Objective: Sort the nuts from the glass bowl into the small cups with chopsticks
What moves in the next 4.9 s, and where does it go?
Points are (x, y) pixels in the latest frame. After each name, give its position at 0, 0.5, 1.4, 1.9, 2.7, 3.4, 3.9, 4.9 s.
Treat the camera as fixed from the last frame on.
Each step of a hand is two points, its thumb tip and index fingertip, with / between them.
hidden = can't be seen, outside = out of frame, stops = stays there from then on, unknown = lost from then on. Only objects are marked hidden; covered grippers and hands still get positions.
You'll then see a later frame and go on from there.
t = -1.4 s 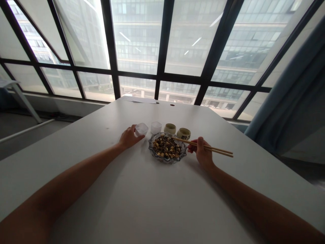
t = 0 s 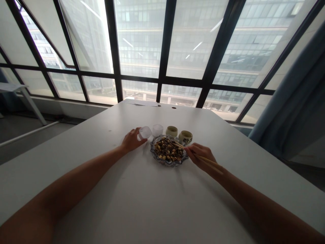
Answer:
pair of wooden chopsticks: (196, 156) (194, 160) (203, 148) (202, 152) (202, 149) (203, 146) (227, 134) (230, 134)
left hand: (146, 139)/(142, 129) (146, 139)/(142, 129) (145, 139)/(143, 128) (145, 137)/(137, 129) (159, 131)/(159, 119) (172, 129)/(166, 119) (185, 143)/(187, 132) (187, 140)/(184, 128)
right hand: (185, 149)/(187, 155) (183, 151)/(186, 157) (197, 139)/(192, 145) (194, 144)/(190, 150) (195, 142)/(191, 148) (193, 140)/(193, 148) (214, 127)/(212, 136) (215, 127)/(215, 136)

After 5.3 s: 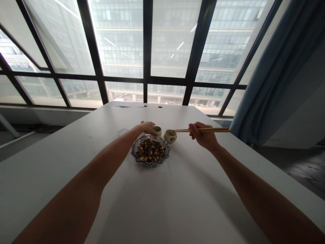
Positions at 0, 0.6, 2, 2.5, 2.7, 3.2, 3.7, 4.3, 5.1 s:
pair of wooden chopsticks: (201, 130) (184, 136) (183, 135) (184, 146) (184, 147) (178, 151) (180, 150) (183, 146) (182, 146)
small translucent plastic cup: (123, 134) (123, 134) (124, 134) (126, 136) (127, 135) (129, 136) (129, 136) (129, 136) (123, 133)
left hand: (159, 136)/(156, 127) (159, 134)/(158, 124) (131, 137)/(126, 127) (130, 140)/(124, 127) (131, 141)/(127, 128) (131, 142)/(129, 128) (131, 142)/(129, 129) (129, 142)/(129, 130) (145, 133)/(139, 124)
right hand: (189, 124)/(191, 133) (175, 130)/(175, 135) (171, 131)/(175, 140) (181, 138)/(177, 145) (180, 138)/(175, 145) (170, 145)/(171, 151) (172, 143)/(171, 150) (179, 137)/(175, 145) (177, 138)/(173, 145)

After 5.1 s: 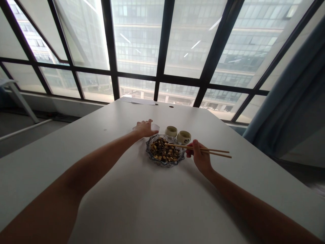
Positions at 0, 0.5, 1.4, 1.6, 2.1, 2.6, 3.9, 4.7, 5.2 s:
pair of wooden chopsticks: (199, 149) (200, 149) (193, 129) (197, 131) (196, 141) (200, 146) (201, 144) stops
green ceramic cup: (171, 132) (171, 132) (171, 132) (171, 132) (171, 132) (171, 132) (171, 132) (172, 125) (173, 127)
left hand: (158, 131)/(152, 121) (153, 130)/(162, 120) (155, 133)/(154, 123) (156, 132)/(152, 122) (143, 135)/(136, 124) (139, 138)/(136, 128) (159, 127)/(155, 117) (170, 132)/(175, 121) (172, 135)/(176, 123)
right hand: (194, 140)/(188, 147) (195, 139)/(188, 147) (185, 118)/(181, 130) (187, 122)/(185, 134) (186, 135)/(184, 142) (197, 136)/(191, 144) (198, 134)/(191, 142) (199, 132)/(192, 140) (199, 133)/(192, 138)

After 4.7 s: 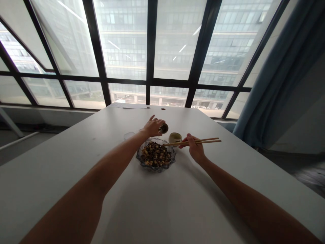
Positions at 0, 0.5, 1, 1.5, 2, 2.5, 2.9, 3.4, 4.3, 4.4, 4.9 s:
pair of wooden chopsticks: (192, 142) (192, 143) (195, 138) (192, 139) (190, 142) (189, 147) (189, 147) (190, 147) (197, 140) (203, 136) (216, 132)
small translucent plastic cup: (144, 135) (144, 135) (144, 135) (144, 135) (144, 135) (144, 135) (144, 135) (147, 129) (144, 135) stops
left hand: (162, 135)/(165, 123) (164, 138)/(166, 125) (166, 138)/(159, 130) (165, 133)/(159, 126) (135, 140)/(129, 130) (132, 144)/(132, 132) (136, 139)/(128, 127) (145, 136)/(151, 124) (150, 134)/(149, 123) (158, 131)/(157, 123) (177, 145)/(176, 134)
right hand: (188, 132)/(182, 141) (187, 134)/(181, 139) (184, 130)/(182, 140) (179, 133)/(179, 144) (187, 131)/(182, 141) (187, 137)/(182, 146) (187, 137)/(182, 146) (189, 136)/(183, 146) (195, 128)/(190, 139) (201, 125)/(195, 135) (214, 119)/(208, 131)

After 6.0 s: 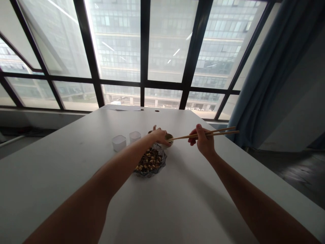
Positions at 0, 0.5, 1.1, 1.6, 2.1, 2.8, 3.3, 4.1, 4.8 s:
pair of wooden chopsticks: (203, 135) (181, 147) (181, 148) (181, 149) (180, 150) (183, 150) stops
left hand: (171, 147)/(167, 136) (140, 137)/(138, 128) (127, 146)/(119, 135) (127, 147)/(120, 137) (126, 149)/(124, 136) (126, 148)/(122, 136) (132, 140)/(126, 128) (139, 138)/(135, 124) (156, 141)/(153, 131)
right hand: (197, 123)/(191, 136) (169, 142)/(171, 151) (174, 140)/(171, 149) (173, 140)/(171, 149) (178, 140)/(174, 149) (181, 139)/(176, 148) (180, 140)/(176, 148) stops

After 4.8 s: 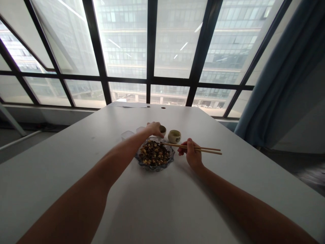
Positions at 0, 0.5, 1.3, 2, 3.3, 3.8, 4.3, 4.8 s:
pair of wooden chopsticks: (192, 148) (192, 141) (184, 137) (192, 142) (189, 150) (189, 150) (183, 164) (177, 157)
left hand: (164, 137)/(160, 127) (161, 136)/(164, 123) (165, 136)/(158, 130) (133, 137)/(127, 127) (130, 142)/(130, 131) stops
right hand: (189, 138)/(182, 146) (187, 131)/(182, 136) (173, 130)/(177, 143) (184, 133)/(180, 143) (186, 139)/(182, 148) (186, 139)/(180, 149) (175, 159)/(172, 161) (167, 150)/(166, 155)

